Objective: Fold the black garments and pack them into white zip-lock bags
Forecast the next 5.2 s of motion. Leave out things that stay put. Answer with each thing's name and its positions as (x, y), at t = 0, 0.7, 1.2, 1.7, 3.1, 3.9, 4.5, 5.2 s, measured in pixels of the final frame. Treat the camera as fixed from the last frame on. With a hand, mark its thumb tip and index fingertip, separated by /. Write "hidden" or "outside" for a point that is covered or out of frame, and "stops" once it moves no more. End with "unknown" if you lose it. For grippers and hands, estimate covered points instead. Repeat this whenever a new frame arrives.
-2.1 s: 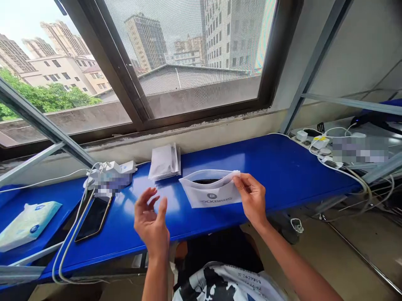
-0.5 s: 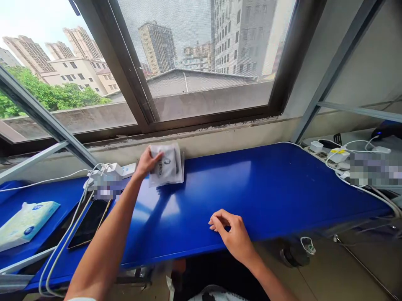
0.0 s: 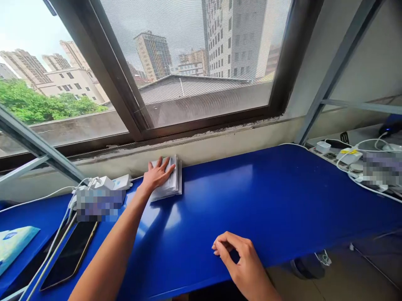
left hand: (175, 166)/(170, 159) (143, 152)/(150, 157) (152, 166)/(166, 170) (143, 166)/(153, 166) (175, 177)/(175, 170) (201, 197)/(196, 205) (145, 168)/(153, 171) (149, 169)/(162, 170)
right hand: (217, 242)/(215, 254) (192, 202)/(190, 199) (174, 167)/(179, 163) (194, 162)/(191, 160) (219, 179)/(214, 181) (217, 182)/(212, 184) (195, 173)/(190, 170) (178, 172)/(176, 166)

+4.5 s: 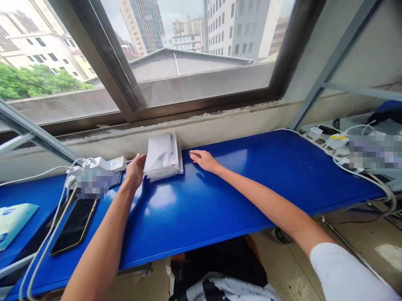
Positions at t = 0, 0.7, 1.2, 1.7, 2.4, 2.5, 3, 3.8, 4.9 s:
left hand: (139, 149)/(147, 153) (143, 150)/(156, 152) (151, 152)/(155, 149) (177, 167)/(180, 166) (202, 180)/(195, 187) (202, 180)/(195, 187) (202, 180)/(195, 187) (199, 179)/(197, 182) (148, 155)/(146, 158)
right hand: (190, 155)/(186, 153) (173, 154)/(171, 149) (173, 151)/(175, 142) (216, 158)/(211, 162) (217, 163)/(212, 168) (217, 163)/(212, 168) (217, 164)/(211, 168) (213, 168)/(214, 170) (214, 166)/(208, 162)

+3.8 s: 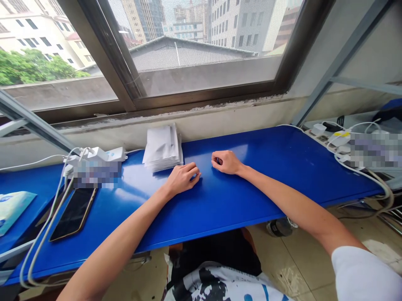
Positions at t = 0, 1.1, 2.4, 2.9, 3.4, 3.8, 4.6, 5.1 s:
white zip-lock bag: (161, 144) (161, 144) (212, 174) (210, 200) (206, 197) (177, 170) (161, 201) (161, 201)
black garment: hidden hidden hidden hidden hidden hidden (228, 165) (281, 170)
left hand: (199, 172)/(197, 176) (148, 147)/(145, 149) (186, 153)/(185, 147) (200, 166)/(198, 170) (194, 160)/(192, 167) (155, 142)/(157, 149) (171, 180)/(175, 167) (170, 209)/(174, 187)
right hand: (213, 162)/(215, 164) (215, 160)/(208, 156) (214, 147)/(219, 158) (199, 162)/(204, 170) (200, 164)/(211, 171) (205, 167)/(208, 175) (221, 142)/(225, 147) (286, 78)/(287, 95)

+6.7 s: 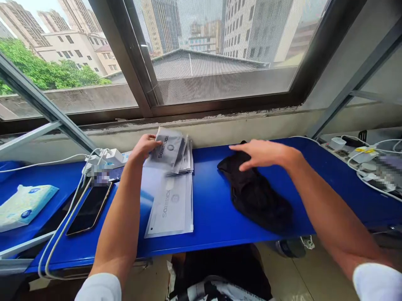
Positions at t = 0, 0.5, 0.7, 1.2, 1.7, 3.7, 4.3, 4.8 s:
white zip-lock bag: (168, 149) (174, 142) (189, 147) (212, 156) (210, 167) (173, 206) stops
white zip-lock bag: hidden hidden hidden (178, 163) (178, 163) (178, 163) (175, 134) (223, 145)
left hand: (169, 145)/(162, 139) (168, 134)/(169, 130) (183, 140)/(184, 135) (202, 130)/(200, 125) (205, 134)/(205, 140) (175, 150)/(166, 151) (174, 134)/(169, 126) (201, 126)/(197, 117)
right hand: (242, 172)/(228, 150) (241, 183)/(237, 168) (235, 162)/(234, 149) (216, 125)/(218, 137) (210, 136)/(214, 146) (257, 128)/(257, 122) (234, 156)/(236, 132) (218, 118)/(218, 122)

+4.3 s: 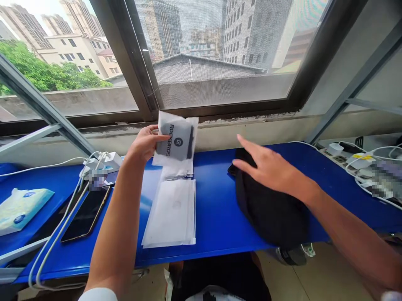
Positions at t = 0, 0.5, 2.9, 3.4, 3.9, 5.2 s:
white zip-lock bag: (176, 140) (225, 153) (168, 217) stops
white zip-lock bag: (178, 170) (178, 170) (178, 170) (178, 170) hidden (224, 177)
left hand: (175, 139)/(170, 131) (202, 132)/(198, 124) (181, 157)/(179, 157) (175, 161)/(164, 162) unknown
right hand: (235, 162)/(236, 138) (220, 125)/(220, 129) unknown

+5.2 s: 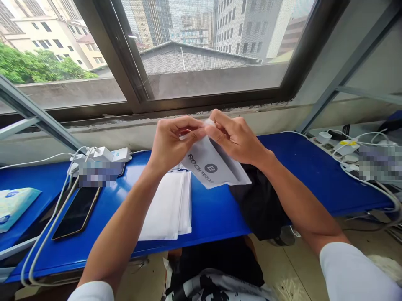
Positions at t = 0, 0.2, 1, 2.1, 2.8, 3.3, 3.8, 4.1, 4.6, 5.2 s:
white zip-lock bag: (212, 161) (202, 161) (195, 154) (160, 191) (162, 207) (157, 206) (166, 194) (157, 191) (163, 192) (166, 206)
black garment: hidden hidden hidden (290, 157) (277, 180) (272, 189) stops
left hand: (212, 129)/(208, 132) (202, 123)/(198, 126) (183, 110)/(175, 115) (181, 142)/(179, 147) (154, 200)/(141, 192) (159, 199)/(151, 191) (159, 194)/(152, 184) (144, 198)/(142, 199) (143, 197)/(132, 184) (149, 202)/(148, 195)
right hand: (206, 126)/(215, 136) (205, 129)/(222, 140) (204, 136)/(199, 138) (281, 95)/(279, 109) unknown

